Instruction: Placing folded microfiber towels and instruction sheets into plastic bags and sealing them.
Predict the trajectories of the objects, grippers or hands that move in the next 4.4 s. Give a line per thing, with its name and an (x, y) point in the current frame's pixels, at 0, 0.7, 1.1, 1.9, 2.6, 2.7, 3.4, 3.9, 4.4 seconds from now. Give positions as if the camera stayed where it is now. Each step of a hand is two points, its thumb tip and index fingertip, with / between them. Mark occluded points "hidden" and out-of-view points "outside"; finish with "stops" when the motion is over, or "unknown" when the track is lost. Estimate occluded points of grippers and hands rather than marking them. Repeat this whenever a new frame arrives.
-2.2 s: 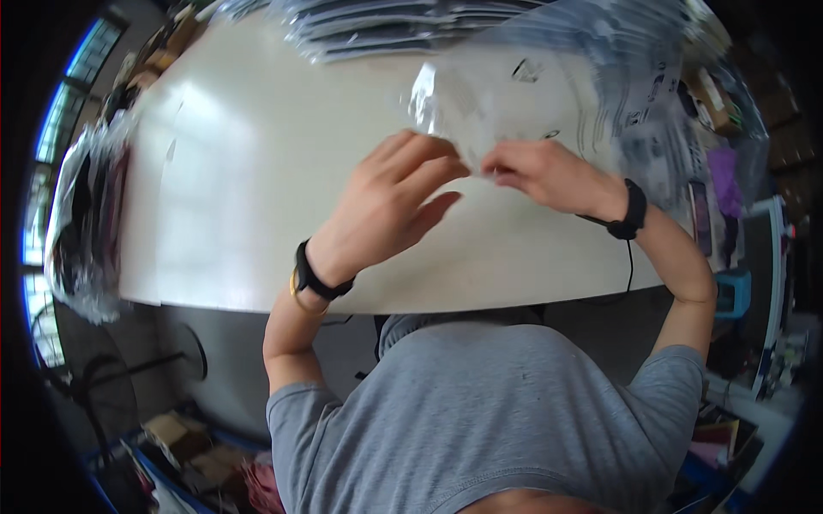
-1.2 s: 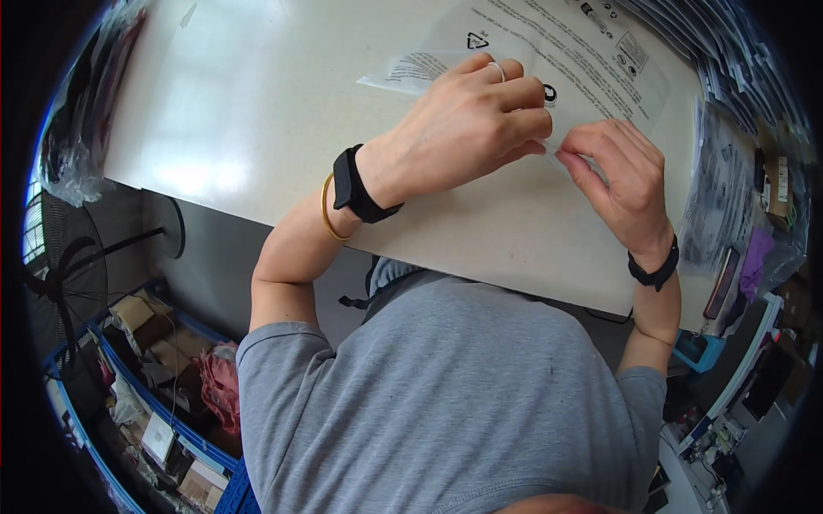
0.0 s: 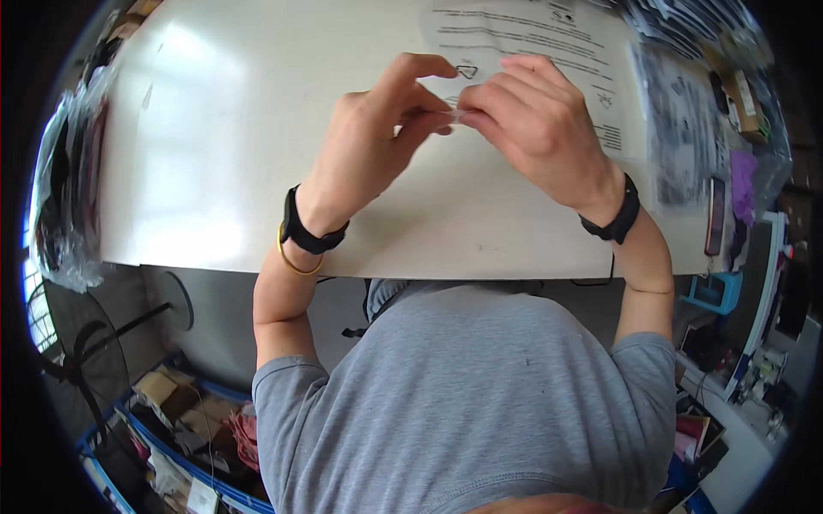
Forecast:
clear zip bag with printed warnings: (534, 45) (516, 79) (464, 135) (402, 115) (430, 93) (403, 90) stops
left hand: (449, 111)/(455, 71) (452, 151)/(462, 132) (510, 218)/(483, 197) (510, 152)/(517, 123) (425, 206)/(437, 114) (422, 206)/(429, 114) (407, 205)/(411, 114) (397, 204)/(399, 114) (398, 196)/(397, 112)
right hand: (486, 119)/(479, 97) (633, 130)/(634, 121) (625, 144)/(628, 128) (535, 188)/(526, 160) (555, 149)/(541, 98) (609, 58)/(597, 41) unknown

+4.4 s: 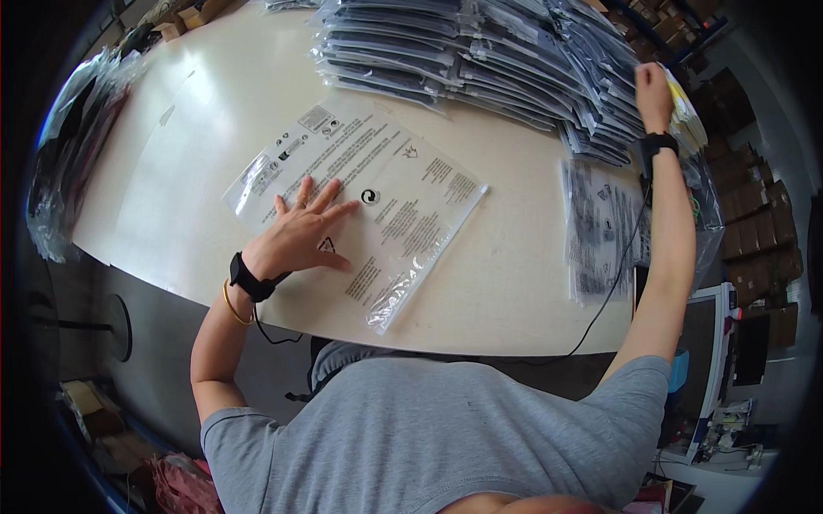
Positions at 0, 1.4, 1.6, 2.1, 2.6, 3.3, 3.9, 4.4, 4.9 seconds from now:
bagged dark charcoal towel: (617, 67) (557, 196) (551, 209) (487, 229) (491, 235) stops
bagged blue-gray towel: hidden hidden hidden hidden (587, 61) (553, 54) (480, 196) (487, 175) (475, 207)
left hand: (342, 274)/(353, 203) (488, 227)/(494, 242) (481, 221)/(462, 201) (454, 227)/(450, 185) (423, 238)/(428, 187) (441, 205)/(438, 170) (413, 176)/(434, 159) (418, 186)/(436, 142) (413, 167)/(423, 150)
right hand: (640, 68)/(644, 68) (637, 118)/(622, 110) (673, 197)/(645, 186) (563, 184)/(559, 180) (549, 65)/(549, 47) (600, 77)/(596, 65) (552, 234)/(541, 216) (553, 179)/(539, 168) (531, 195)/(518, 168)

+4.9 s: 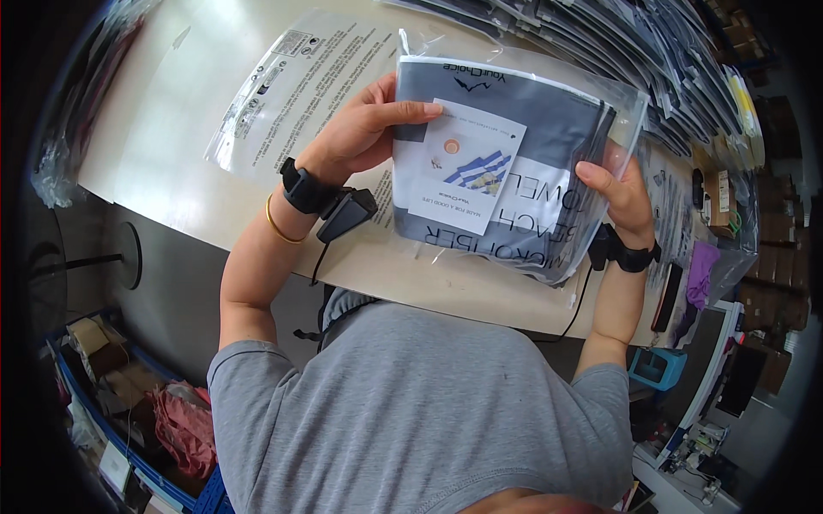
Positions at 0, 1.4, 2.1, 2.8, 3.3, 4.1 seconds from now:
bagged blue-gray towel: (505, 167) (471, 179) (471, 188) (500, 199) (495, 195) (505, 196)
left hand: (430, 105)/(448, 86) (484, 260)/(505, 242) (498, 320)/(495, 306) (476, 230)/(516, 179) (476, 237)/(518, 184) (480, 242)/(525, 187)
right hand: (580, 169)/(568, 130) (559, 221)/(552, 235) (565, 216)/(560, 232) (589, 223)/(574, 226) (565, 203)/(556, 178) (578, 214)/(567, 198)

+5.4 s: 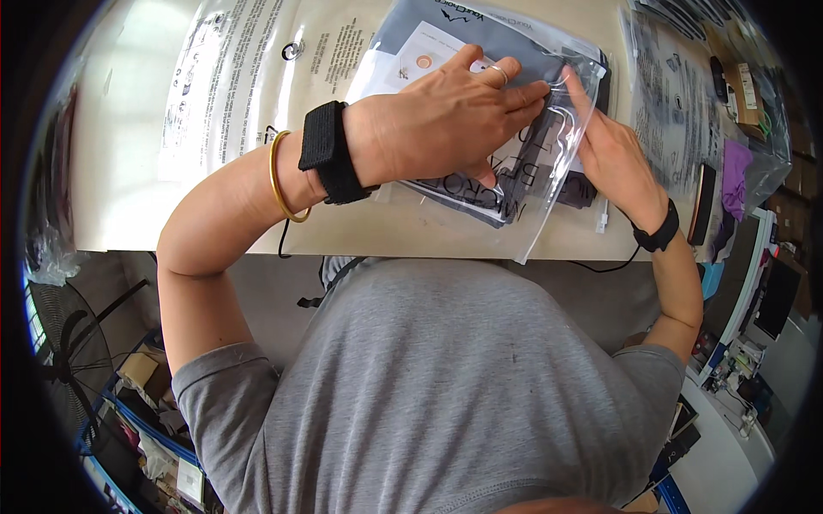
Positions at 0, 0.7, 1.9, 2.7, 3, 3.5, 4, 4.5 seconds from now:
bagged blue-gray towel: (478, 109) (469, 115) (463, 118) (462, 100) (465, 101) stops
left hand: (482, 168)/(536, 103) (466, 176)/(561, 90) (587, 88)/(596, 73) (558, 32)/(580, 10) (474, 109)/(521, 54) (486, 147)/(515, 54) unknown
right hand: (580, 129)/(569, 66) (619, 83)/(601, 86) (609, 68)/(595, 78) (589, 129)/(573, 130) (606, 118)/(584, 113) (594, 111)/(566, 103) (545, 193)/(527, 153) (543, 188)/(539, 139)

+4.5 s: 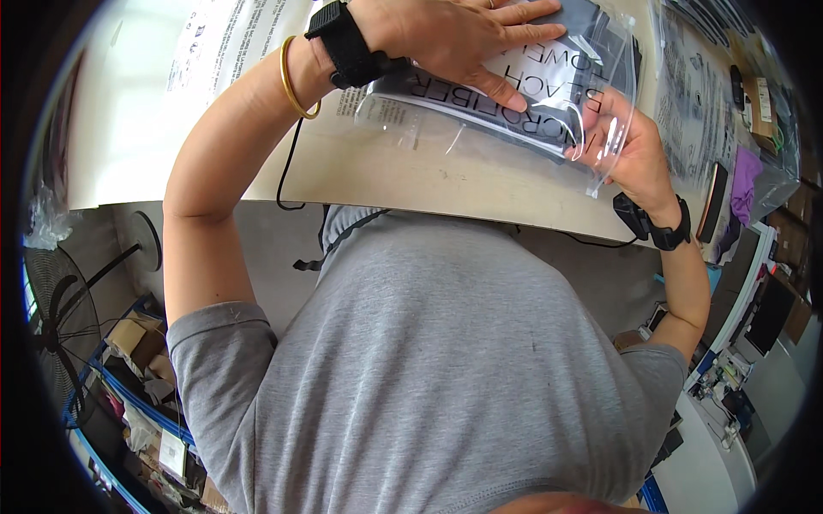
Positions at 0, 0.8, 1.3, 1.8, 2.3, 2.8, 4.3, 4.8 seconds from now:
bagged blue-gray towel: (504, 59) (504, 64) (507, 65) (507, 65) (505, 65) (506, 66) (507, 69) (516, 75)
right hand: (569, 153)/(569, 105) (575, 168)/(561, 148) (577, 160)/(565, 126) (571, 164)/(558, 139) (563, 117)/(571, 146) (564, 138)/(551, 137) (568, 155)/(578, 166) (659, 128)/(644, 92)

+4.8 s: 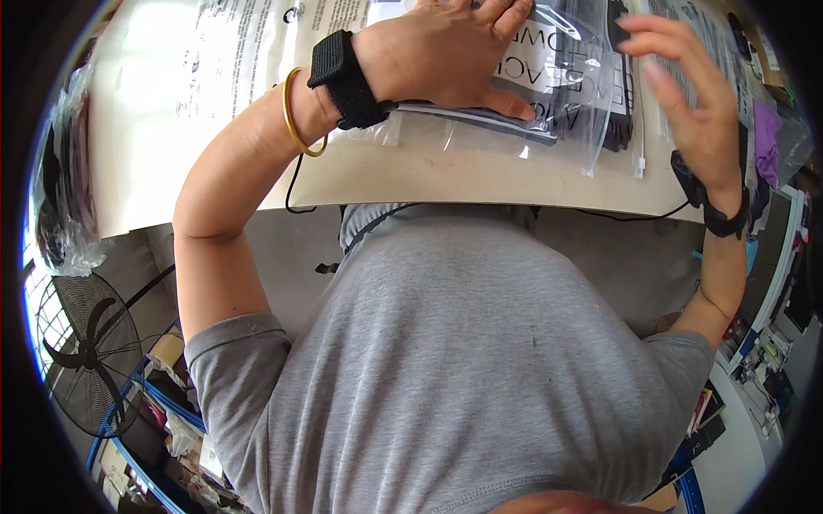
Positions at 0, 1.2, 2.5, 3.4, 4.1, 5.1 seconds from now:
bagged blue-gray towel: (482, 54) (487, 45) (468, 45) (479, 44) (503, 25) (490, 24)
left hand: (521, 113)/outside (529, 130)/(547, 21) outside (400, 21)/outside (450, 39)/outside (543, 149)/(558, 136)
right hand: (641, 76)/(614, 40) (587, 172)/(559, 109) (586, 73)/(590, 85) (575, 48)/(571, 67) (576, 45)/(554, 49) (595, 115)/(604, 140)

